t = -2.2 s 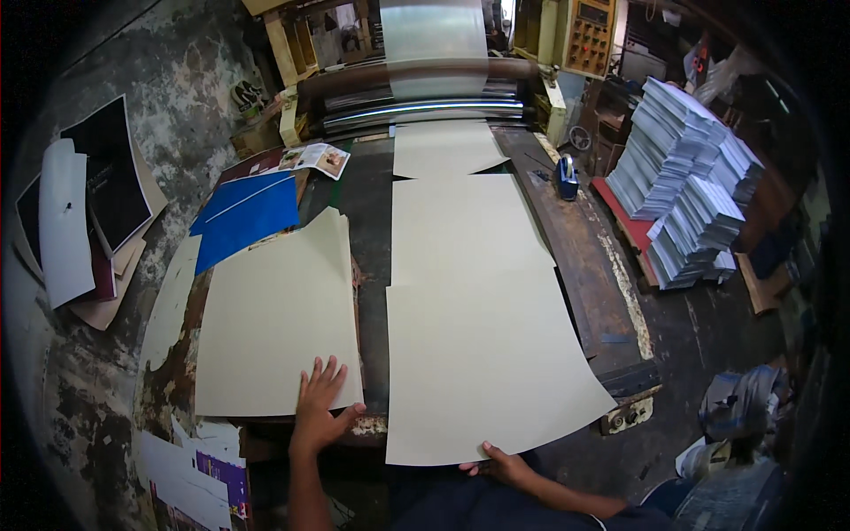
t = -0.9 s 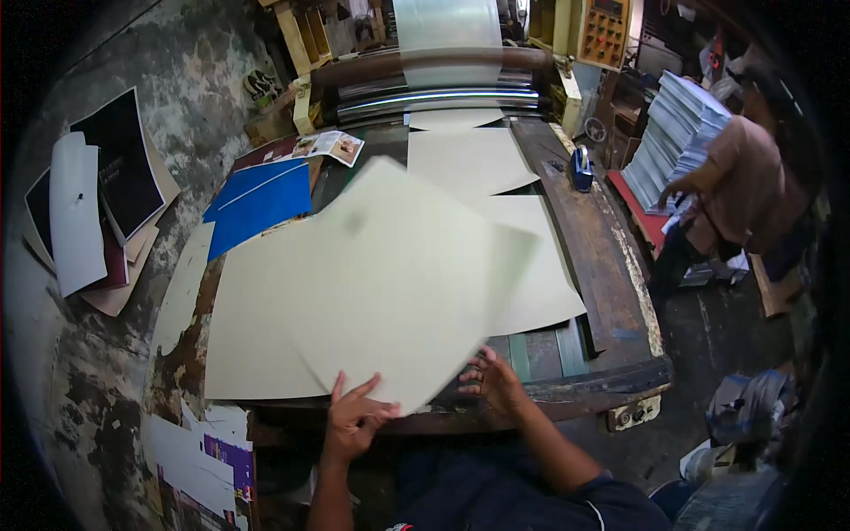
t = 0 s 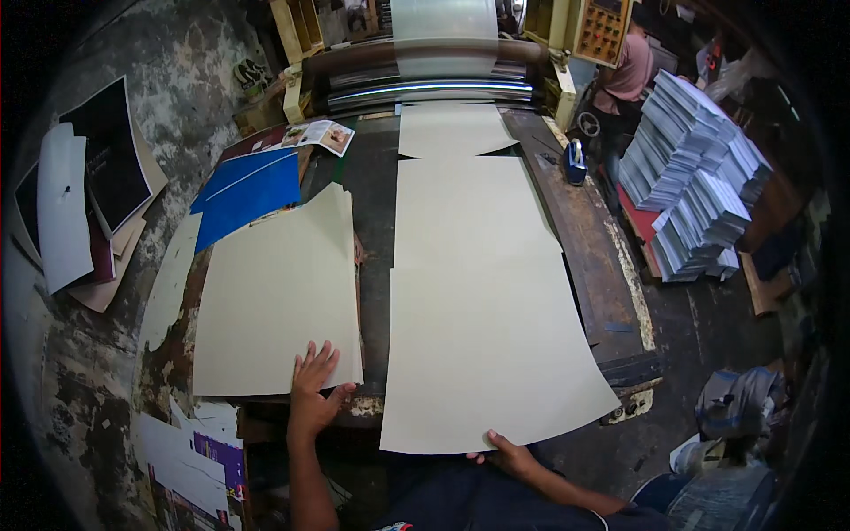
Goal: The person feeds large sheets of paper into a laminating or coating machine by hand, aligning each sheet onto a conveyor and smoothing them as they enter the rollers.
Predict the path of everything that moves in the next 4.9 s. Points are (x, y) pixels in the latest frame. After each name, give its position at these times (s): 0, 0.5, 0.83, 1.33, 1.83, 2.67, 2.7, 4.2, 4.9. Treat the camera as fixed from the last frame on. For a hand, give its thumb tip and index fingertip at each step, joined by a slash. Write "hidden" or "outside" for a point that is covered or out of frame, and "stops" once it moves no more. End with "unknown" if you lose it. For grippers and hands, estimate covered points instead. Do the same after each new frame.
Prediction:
large cream paper sheet: (489, 352) (479, 311) (475, 297) (439, 131) stops
large cream paper sheet: (276, 299) (276, 299) (279, 316) (274, 318) (469, 334) (494, 320) (493, 317) (465, 192) (465, 192)
large cream paper sheet: hidden hidden hidden hidden (272, 337) (280, 316) (279, 313) (447, 365) (440, 331)
left hand: (357, 386)/(338, 351) (335, 367)/(332, 351) (342, 358)/(336, 347) (278, 344)/(286, 343) (413, 435)/(408, 423) (324, 362)/(324, 355) (323, 361)/(323, 355) (381, 495)/(379, 495) (371, 479)/(376, 476)
right hand: (489, 429)/(474, 432) (502, 375)/(480, 383) (505, 357)/(483, 360) (484, 364)/(468, 357) (477, 376)/(466, 374) (487, 371)/(467, 380) (488, 366)/(467, 375) (487, 413)/(471, 422) (504, 371)/(484, 381)

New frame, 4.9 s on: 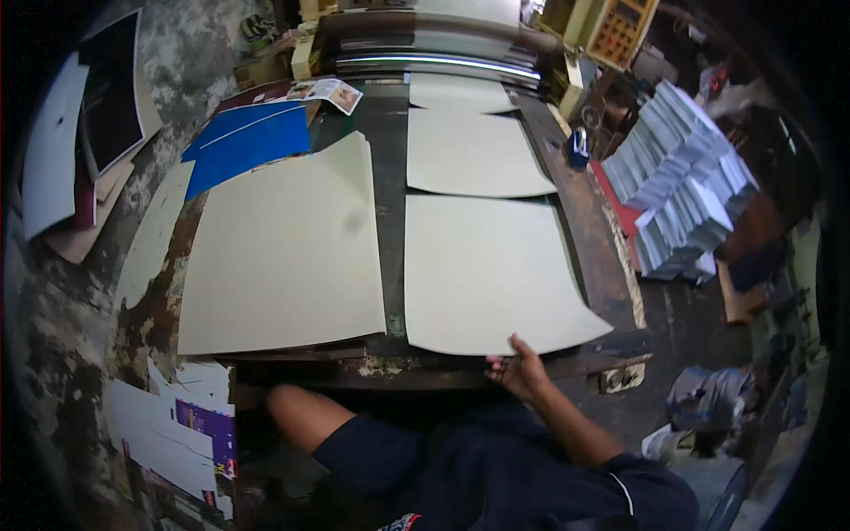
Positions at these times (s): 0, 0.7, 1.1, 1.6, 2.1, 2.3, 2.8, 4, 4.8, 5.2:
large cream paper sheet: (494, 275) (548, 154) (548, 154) (548, 154) (548, 154) (548, 154) (548, 154) (548, 154) (548, 154) hidden
large cream paper sheet: (286, 252) (286, 252) (286, 252) (303, 247) (390, 224) (464, 247) (506, 238) (533, 126) stops
large cream paper sheet: hidden hidden hidden hidden hidden (280, 257) (313, 241) (513, 306) (517, 251) (520, 216)
left hand: (365, 450)/(368, 448) (278, 421)/(271, 384) (364, 298)/(342, 266) (364, 320)/(353, 295) (388, 331)/(394, 334) (423, 366)/(414, 340) (341, 316)/(338, 314) (580, 519)/(605, 467) outside/(601, 503) (461, 272)/(446, 233)
right hand: (517, 335)/(494, 345) (505, 288)/(487, 284) (694, 496)/(648, 516) (707, 510)/(657, 511) (485, 291)/(460, 289) (484, 308)/(472, 318) (483, 292)/(469, 300) (499, 370)/(486, 381) (502, 291)/(489, 298) (501, 250)/(486, 257)

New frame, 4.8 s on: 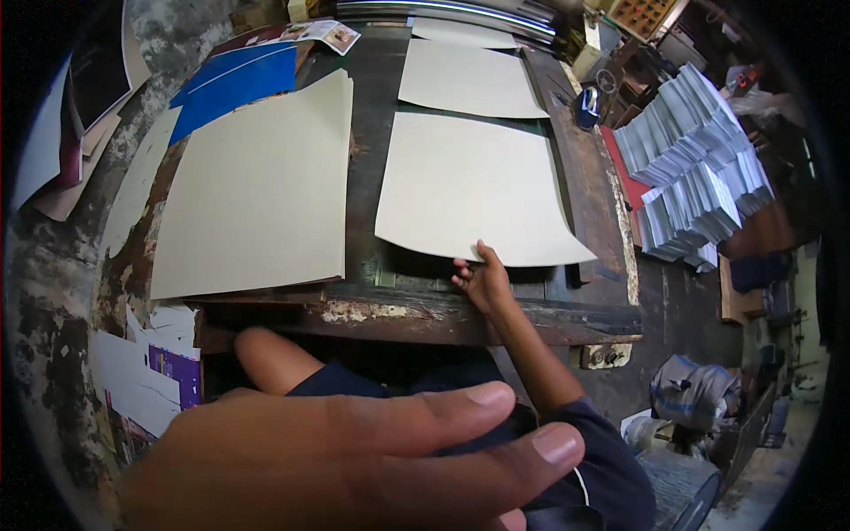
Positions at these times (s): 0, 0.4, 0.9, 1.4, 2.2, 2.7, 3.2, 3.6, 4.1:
large cream paper sheet: (471, 186) (490, 151) (504, 36) stops
large cream paper sheet: (259, 192) (259, 192) (259, 192) (366, 141) (496, 176) (552, 102) stops
large cream paper sheet: hidden hidden hidden hidden (255, 188) (393, 183) (482, 280) (473, 237) (452, 111)
large cream paper sheet: hidden hidden hidden hidden hidden (201, 206) (201, 206) (229, 198) (294, 214)
left hand: outside/(534, 523) (402, 207)/(388, 162) (334, 278)/(325, 246) (328, 269)/(334, 269) (292, 244)/(299, 246) (365, 304)/(368, 305) (339, 284)/(326, 249) (304, 239)/(312, 243) (360, 294)/(363, 295)
right hand: (483, 242)/(468, 248) (487, 198)/(471, 204) (482, 181)/(476, 181) (457, 222)/(431, 224) (469, 235)/(452, 242) (488, 250)/(454, 261) (478, 357)/(459, 362) (499, 316)/(473, 321) (515, 291)/(491, 281)

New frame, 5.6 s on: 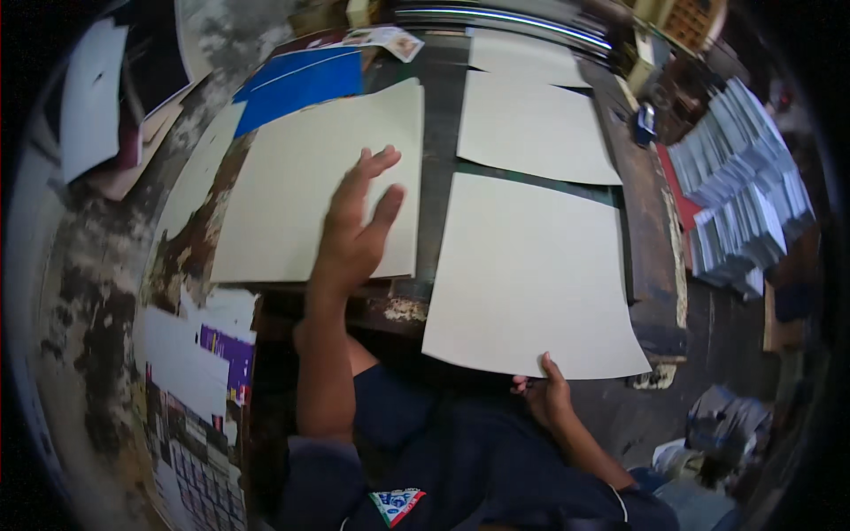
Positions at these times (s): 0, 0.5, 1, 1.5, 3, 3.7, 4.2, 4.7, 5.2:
large cream paper sheet: (531, 276) (527, 240) (524, 112) (524, 112) (524, 112) hidden hidden hidden hidden
large cream paper sheet: (305, 186) (290, 236) (287, 232) (512, 229) (555, 127) stops
large cream paper sheet: hidden hidden hidden (289, 225) (328, 227) (527, 272) (558, 324) (573, 254) (610, 159)
large cream paper sheet: hidden hidden hidden hidden hidden (318, 235) (331, 202) (329, 188) (328, 177)
left hand: (405, 210)/(387, 183) (441, 286)/(412, 244) (342, 219)/(380, 241) (460, 314)/(449, 299) (360, 243)/(360, 238) (426, 278)/(409, 235) (390, 243)/(385, 234) (388, 271)/(377, 240) (322, 235)/(340, 242)
right hand: (548, 351)/(529, 357) (579, 293)/(555, 299) (588, 290)/(572, 279) (576, 304)/(567, 302) (575, 287)/(557, 281) (559, 299)/(548, 301) (532, 360)/(512, 364) (545, 300)/(525, 303) (556, 290)/(546, 285)

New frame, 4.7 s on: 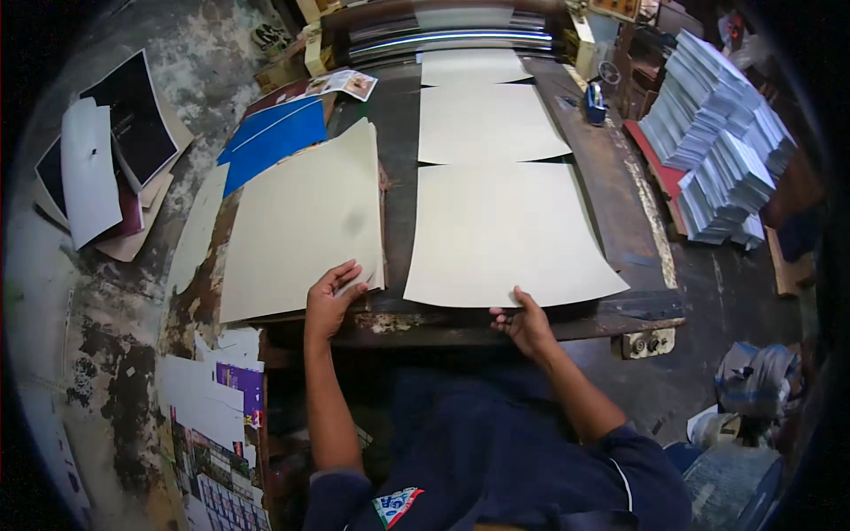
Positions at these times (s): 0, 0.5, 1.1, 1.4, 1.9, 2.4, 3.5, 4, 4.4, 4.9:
large cream paper sheet: (505, 232) (514, 141) stops
large cream paper sheet: (303, 226) (299, 217) (485, 239) (513, 278) (516, 221) (517, 173) (484, 127) stops
large cream paper sheet: hidden hidden (309, 229) (319, 207) (518, 260) (523, 268) (507, 287) (508, 267) (500, 233) (474, 183)
large cream paper sheet: hidden hidden hidden hidden (311, 220) (311, 220) (311, 220) (311, 220) (290, 218) (276, 200)
left hand: (364, 286)/(353, 263) (302, 264)/(318, 268) (395, 308)/(382, 280) (339, 279)/(347, 282) (399, 336)/(412, 337) (400, 313)/(415, 318) (378, 301)/(360, 271) (374, 295)/(356, 270) (333, 272)/(337, 274) (302, 279)/(321, 276)
right hand: (516, 287)/(500, 295) (525, 277)/(519, 275) (516, 299)/(503, 309) (520, 338)/(501, 348) (517, 335)/(498, 334) (519, 304)/(504, 304) (516, 352)/(499, 361) (521, 337)/(500, 349) (525, 306)/(504, 317) (368, 153)/(355, 159)

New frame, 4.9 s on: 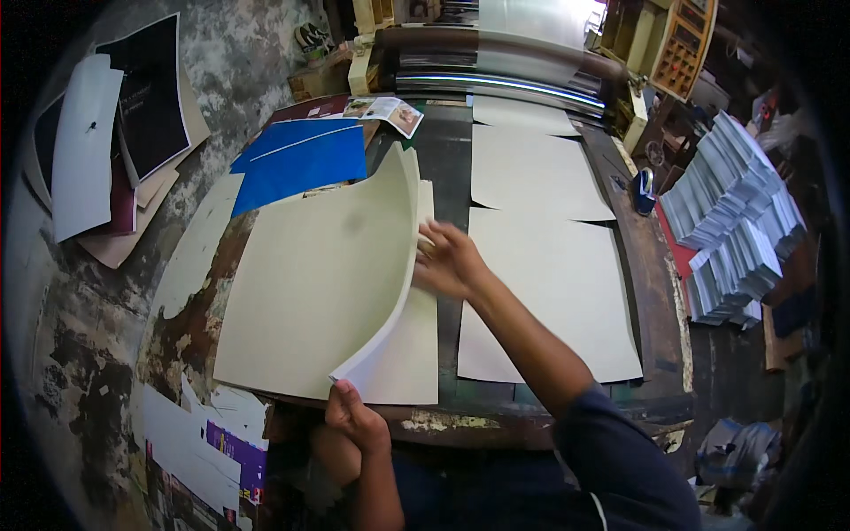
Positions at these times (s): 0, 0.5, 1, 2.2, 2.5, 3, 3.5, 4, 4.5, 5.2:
large cream paper sheet: (551, 292) (551, 292) (547, 229) (626, 182) (626, 182) (626, 182) (626, 182) (626, 182) (626, 182) hidden
large cream paper sheet: (319, 279) (342, 300) (351, 318) (636, 370) (635, 302) (691, 284) stops
large cream paper sheet: hidden hidden hidden (343, 313) (344, 306) (328, 282) (539, 357) (556, 328) (553, 290) (553, 290)
large cream paper sheet: hidden hidden hidden hidden hidden hidden (336, 314) (345, 312) (363, 326) (555, 370)
left hand: (340, 381)/(360, 374) (383, 371)/(381, 381) (399, 412)/(386, 393) (410, 419)/(393, 385) (382, 390)/(382, 386) (318, 400)/(330, 384) (433, 436)/(413, 395) (394, 397)/(389, 388) (405, 422)/(388, 411) (423, 431)/(410, 394)
right hand: (436, 227)/(412, 227) (356, 226)/(370, 189) (548, 272)/(557, 257) (540, 384)/(527, 390) (546, 318)/(526, 328) (541, 310)/(523, 310) (528, 437)/(513, 442) (549, 391)/(527, 397) (552, 368)/(529, 369) (543, 440)/(529, 442)

